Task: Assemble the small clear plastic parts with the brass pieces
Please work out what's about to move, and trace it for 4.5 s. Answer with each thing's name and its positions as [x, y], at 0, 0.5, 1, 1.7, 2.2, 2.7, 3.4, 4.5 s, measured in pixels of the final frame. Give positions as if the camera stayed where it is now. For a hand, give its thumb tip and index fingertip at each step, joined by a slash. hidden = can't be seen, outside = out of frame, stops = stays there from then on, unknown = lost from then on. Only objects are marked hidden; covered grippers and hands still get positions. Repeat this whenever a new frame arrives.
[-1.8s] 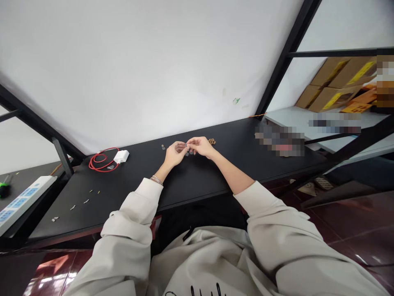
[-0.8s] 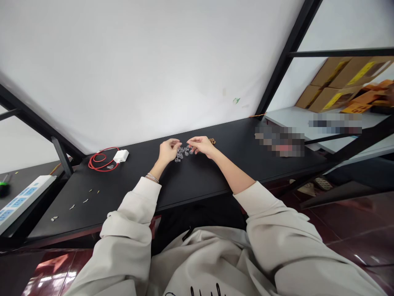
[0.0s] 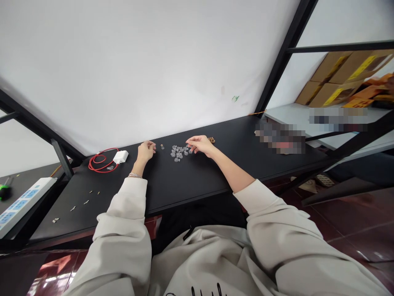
left hand: [153, 144]/[155, 146] [157, 149]/[158, 149] [160, 150]/[161, 147] [177, 152]/[179, 148] [187, 156]/[186, 151] [184, 153]/[183, 151] stops
right hand: [185, 142]/[187, 144] [185, 142]/[187, 144] [186, 142]/[187, 144] [188, 153]/[188, 148] [185, 151]/[185, 147] [191, 146]/[190, 141] [191, 147]/[190, 144] [201, 137]/[199, 136]

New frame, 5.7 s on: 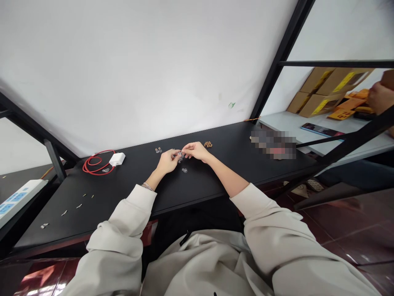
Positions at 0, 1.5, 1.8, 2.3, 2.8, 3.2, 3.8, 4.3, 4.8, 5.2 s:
small clear plastic part: [180, 154] [182, 154] [182, 154] [180, 155] [180, 155] [169, 148] [149, 148] [152, 152] stops
small brass piece: [182, 151] [184, 150] [183, 151] [181, 153] [181, 153] [169, 148] [149, 147] [152, 150] hidden hidden
left hand: [180, 155]/[182, 152] [185, 158]/[181, 152] [185, 158]/[178, 154] [182, 160]/[175, 158] [183, 160]/[175, 158] [172, 152]/[169, 147] [151, 149]/[145, 148] [153, 153]/[150, 151] [155, 153]/[153, 151] [156, 151]/[152, 149]

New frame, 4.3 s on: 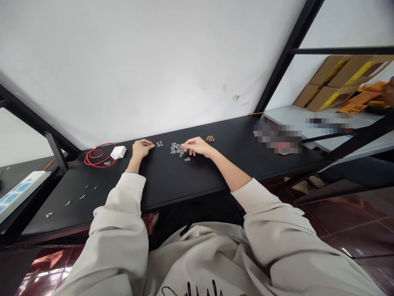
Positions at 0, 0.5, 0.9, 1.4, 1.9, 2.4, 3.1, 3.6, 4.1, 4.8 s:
small clear plastic part: [187, 160] [187, 160] [187, 160] [187, 160] [186, 159] [184, 155] [181, 152] stops
small brass piece: hidden hidden hidden hidden hidden hidden [204, 136] [187, 144] [185, 144] [184, 147]
left hand: [154, 146]/[151, 145] [156, 146]/[154, 145] [157, 144]/[153, 142] [174, 146]/[173, 147] [187, 161]/[186, 159] [184, 158]/[184, 154] [181, 155]/[182, 152] [183, 153]/[184, 151] stops
right hand: [181, 146]/[183, 149] [181, 145]/[184, 149] [181, 146]/[183, 149] [183, 156]/[183, 153] [196, 140]/[195, 139] [207, 143]/[205, 139] [204, 138]/[203, 136] [184, 145]/[187, 144] [183, 146]/[184, 146] [182, 147]/[184, 147]

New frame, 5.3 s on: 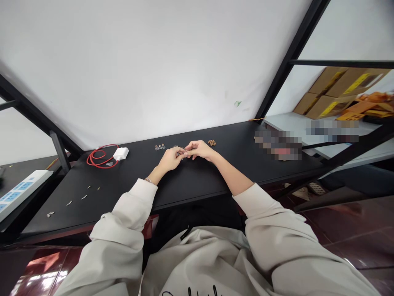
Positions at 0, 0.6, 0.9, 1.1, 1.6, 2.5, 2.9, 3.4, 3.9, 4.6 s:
small clear plastic part: [184, 153] [184, 152] [182, 153] [182, 153] [185, 150] [158, 141] [152, 148] stops
small brass piece: [185, 151] [184, 150] [182, 151] [182, 151] [185, 148] [158, 140] [156, 143] [155, 145] stops
left hand: [185, 155]/[186, 154] [186, 152]/[183, 155] [187, 153]/[181, 156] [188, 154]/[182, 156] [188, 152]/[185, 152] [160, 141]/[158, 140] [152, 150]/[152, 148] [153, 151]/[153, 149] [152, 152]/[153, 148] [179, 158]/[182, 156]

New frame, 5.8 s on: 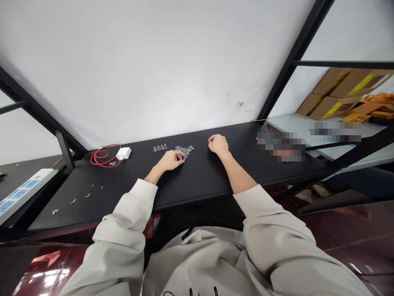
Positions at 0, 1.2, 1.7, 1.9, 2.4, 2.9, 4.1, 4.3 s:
small brass piece: hidden [193, 145] [185, 151] stops
right hand: [211, 144]/[208, 141] [191, 145]/[193, 144] [184, 154]/[184, 154] [183, 155]/[184, 155] [183, 156]/[184, 154] [182, 153]/[182, 155] stops

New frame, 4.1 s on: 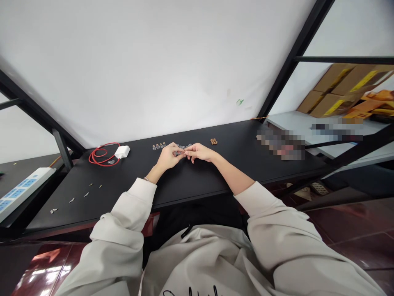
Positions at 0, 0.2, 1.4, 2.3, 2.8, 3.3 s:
small clear plastic part: [184, 152] [183, 153] [161, 150] stops
small brass piece: [185, 151] [184, 152] [161, 149] stops
left hand: [185, 154]/[185, 153] [186, 154]/[185, 153] [161, 153]/[160, 152] [159, 145]/[158, 146] [153, 143]/[152, 143] [163, 151]/[159, 144]
right hand: [182, 155]/[183, 157] [182, 155]/[182, 156] [181, 149]/[183, 152] [181, 150]/[182, 152] [185, 142]/[187, 145] [193, 140]/[193, 142]

